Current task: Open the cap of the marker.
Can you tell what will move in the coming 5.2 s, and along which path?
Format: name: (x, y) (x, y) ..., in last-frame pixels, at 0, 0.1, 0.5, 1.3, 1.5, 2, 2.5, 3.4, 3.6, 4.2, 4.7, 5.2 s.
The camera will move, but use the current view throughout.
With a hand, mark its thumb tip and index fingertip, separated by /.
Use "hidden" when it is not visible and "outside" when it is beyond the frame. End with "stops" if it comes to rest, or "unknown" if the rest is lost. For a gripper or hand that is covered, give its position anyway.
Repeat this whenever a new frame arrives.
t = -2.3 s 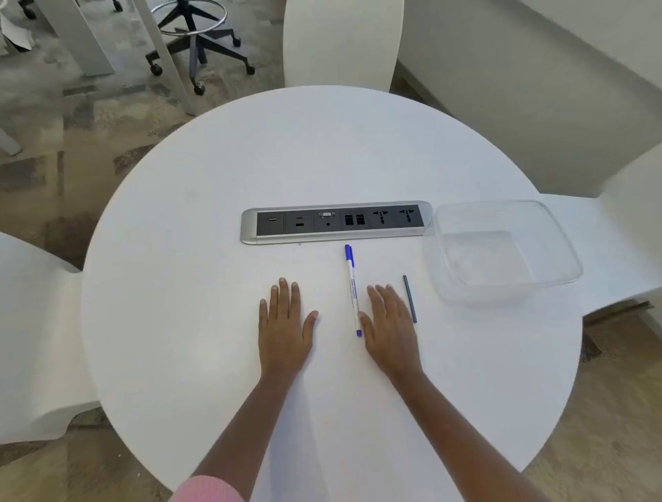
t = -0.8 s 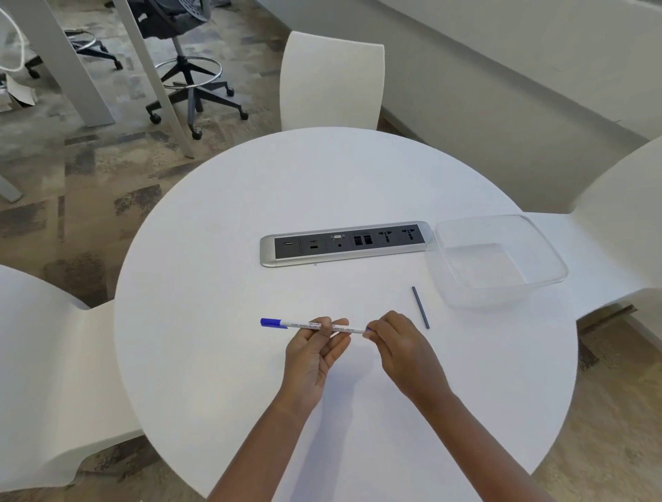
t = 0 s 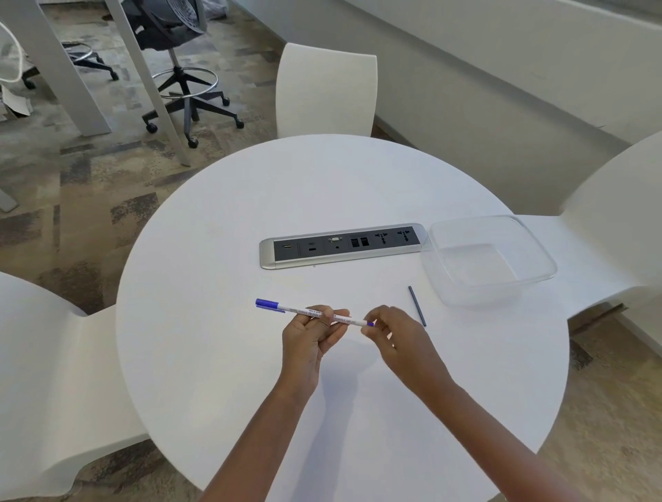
white marker with blue cap: (312, 314) (313, 315) (313, 318) (320, 308) (324, 307) (327, 308) (328, 305) (329, 304) (330, 305) (327, 301) (335, 297) (329, 292)
small blue end plug: (370, 324) (373, 325) hidden hidden hidden (383, 316) hidden hidden hidden (387, 315) (388, 310) (389, 305)
left hand: (330, 309)/(334, 311) (332, 310)/(336, 311) (332, 314)/(335, 317) (337, 302)/(342, 302) (342, 302)/(346, 306) (342, 302)/(347, 303) (346, 302)/(348, 305) (346, 300)/(349, 304) (347, 300)/(352, 304) (344, 296)/(351, 299) (353, 294)/(356, 296) (344, 287)/(349, 288)
right hand: (367, 326)/(365, 332) (367, 328)/(370, 328) (371, 332)/(370, 348) (377, 315)/(379, 323) (376, 317)/(385, 335) (386, 326)/(390, 324) (382, 319)/(389, 335) (383, 316)/(395, 338) (384, 317)/(391, 333) (387, 322)/(399, 320) (386, 312)/(402, 331) (383, 321)/(389, 312)

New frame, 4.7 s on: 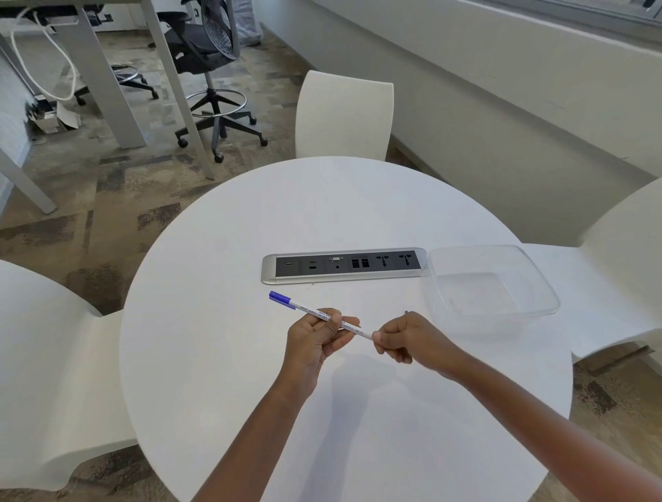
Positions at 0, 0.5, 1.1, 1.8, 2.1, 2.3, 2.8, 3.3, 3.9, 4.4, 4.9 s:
white marker with blue cap: (321, 316) (316, 311) (317, 308) (319, 305) (321, 302) (322, 302) (319, 303) (321, 300) (325, 296) stops
small blue end plug: (372, 332) (373, 327) (374, 325) (374, 323) (376, 324) (377, 324) (375, 319) (380, 318) (382, 314) (384, 311) hidden
left hand: (338, 315)/(341, 317) (331, 307)/(335, 308) (334, 307)/(337, 307) (332, 300)/(337, 301) (338, 300)/(340, 301) (338, 299)/(340, 301) (332, 299)/(338, 300) (336, 295)/(340, 298) (339, 291)/(343, 293) stops
right hand: (370, 334)/(381, 355) (366, 343)/(373, 335) (367, 325)/(378, 346) (372, 338)/(382, 337) (373, 319)/(381, 342) (372, 319)/(381, 335) (374, 327)/(379, 331) (378, 303)/(377, 333) (384, 310)/(380, 326) (384, 296)/(380, 323) (386, 309)/(384, 325)

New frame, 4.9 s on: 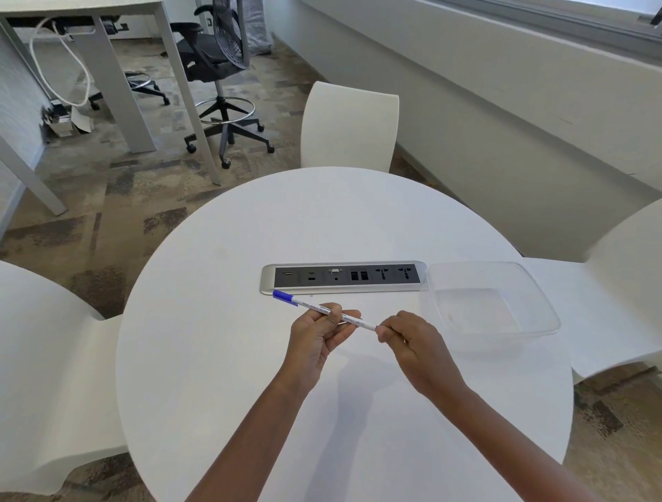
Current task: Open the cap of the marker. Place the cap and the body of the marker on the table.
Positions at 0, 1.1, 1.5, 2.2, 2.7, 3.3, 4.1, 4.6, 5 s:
white marker with blue cap: (324, 312) (321, 310) (321, 313) (317, 313) (316, 313) (314, 315) (306, 316) (294, 317) (295, 327)
left hand: (339, 306)/(343, 309) (335, 305)/(340, 309) (335, 308)/(338, 311) (332, 309)/(336, 312) (332, 309)/(336, 312) (331, 311)/(335, 315) (319, 311)/(326, 312) (308, 312)/(313, 313) (308, 326)/(313, 324)
right hand: (381, 327)/(378, 343) (376, 326)/(374, 346) (376, 321)/(377, 346) (371, 331)/(374, 354) (370, 325)/(372, 352) (367, 330)/(374, 353) (370, 336)/(371, 335) (390, 329)/(383, 344) (399, 341)/(398, 348)

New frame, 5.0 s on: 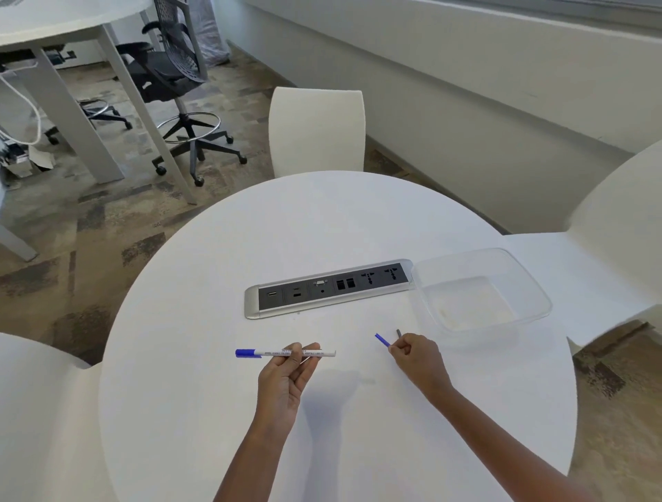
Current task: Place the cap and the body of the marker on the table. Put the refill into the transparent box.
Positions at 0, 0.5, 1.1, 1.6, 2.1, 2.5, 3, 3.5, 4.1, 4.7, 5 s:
white marker with blue cap: (286, 353) (289, 353) (322, 330) (368, 326) (362, 342) (365, 341) (368, 294) (369, 342) (366, 345) (369, 339) (369, 339)
thin dark ink refill: hidden hidden hidden hidden hidden (346, 363) (338, 343) (338, 343) (338, 343) (334, 334) (337, 334)
left hand: (299, 349)/(304, 347) (303, 349)/(308, 349) (340, 337)/(343, 340) (321, 357)/(302, 351) (317, 367)/(303, 350) (315, 369)/(300, 348) (316, 372)/(301, 350) stops
right hand: (396, 348)/(396, 356) (380, 346)/(386, 351) (347, 352)/(350, 357) (361, 342)/(356, 337) (359, 350)/(355, 345) (361, 348)/(358, 343) (361, 303)/(357, 305) (369, 344)/(373, 344) (368, 348)/(370, 340) (344, 340)/(340, 331) (349, 340)/(346, 336)

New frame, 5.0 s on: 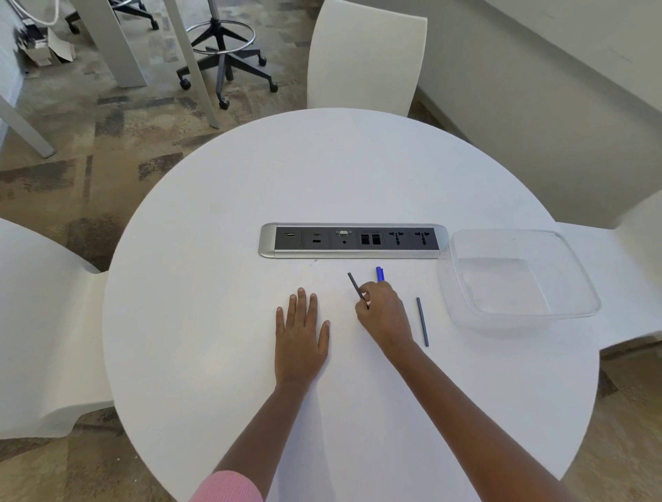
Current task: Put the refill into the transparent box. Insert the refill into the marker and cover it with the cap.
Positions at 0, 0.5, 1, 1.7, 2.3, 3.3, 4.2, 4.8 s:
white marker with blue cap: (381, 277) (381, 277) (381, 277) (381, 277) (381, 277) (373, 297) (347, 313) (350, 315)
thin dark ink refill: (358, 290) (465, 263) (500, 278) (502, 285) stops
thin dark ink refill: (423, 322) (423, 322) (423, 322) (423, 322) (423, 322) (423, 322) (426, 319) (436, 297)
left hand: (322, 323)/(310, 301) (329, 320)/(318, 301) (354, 310)/(338, 286) (362, 310)/(342, 290) (353, 318)/(344, 290) (355, 308)/(346, 295) (357, 310)/(361, 312) (359, 308)/(363, 308)
right hand: (367, 298)/(364, 293) (469, 269)/(465, 264) (516, 272)/(509, 272) (518, 266)/(504, 265) (454, 278)/(444, 278) (390, 328)/(387, 322) (432, 338)/(431, 328) (415, 309)/(414, 304)

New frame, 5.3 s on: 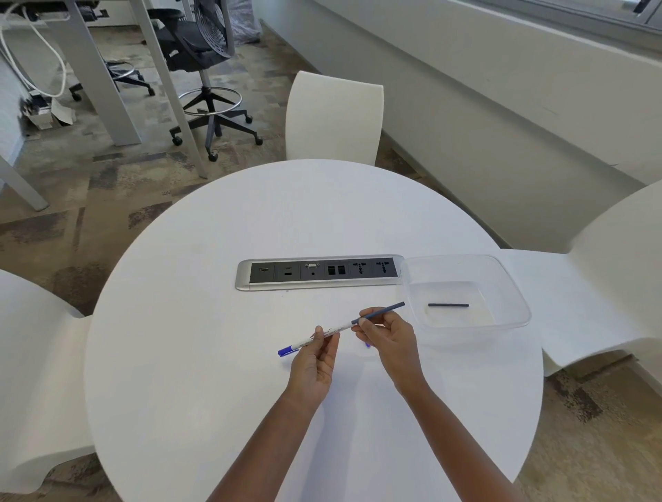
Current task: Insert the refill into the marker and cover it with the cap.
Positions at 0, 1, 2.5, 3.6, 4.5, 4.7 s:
white marker with blue cap: (316, 340) (316, 323) (304, 326) (304, 317) stops
small blue end plug: (367, 343) (367, 343) (349, 313) (360, 315) stops
left hand: (322, 331)/(329, 331) (319, 314)/(326, 313) (311, 320)/(317, 319) (314, 314)/(314, 311) stops
right hand: (360, 320)/(359, 314) (361, 311)/(350, 294) (363, 318)/(361, 315) (365, 321)/(360, 311) (361, 316)/(358, 319) (363, 316)/(359, 318)

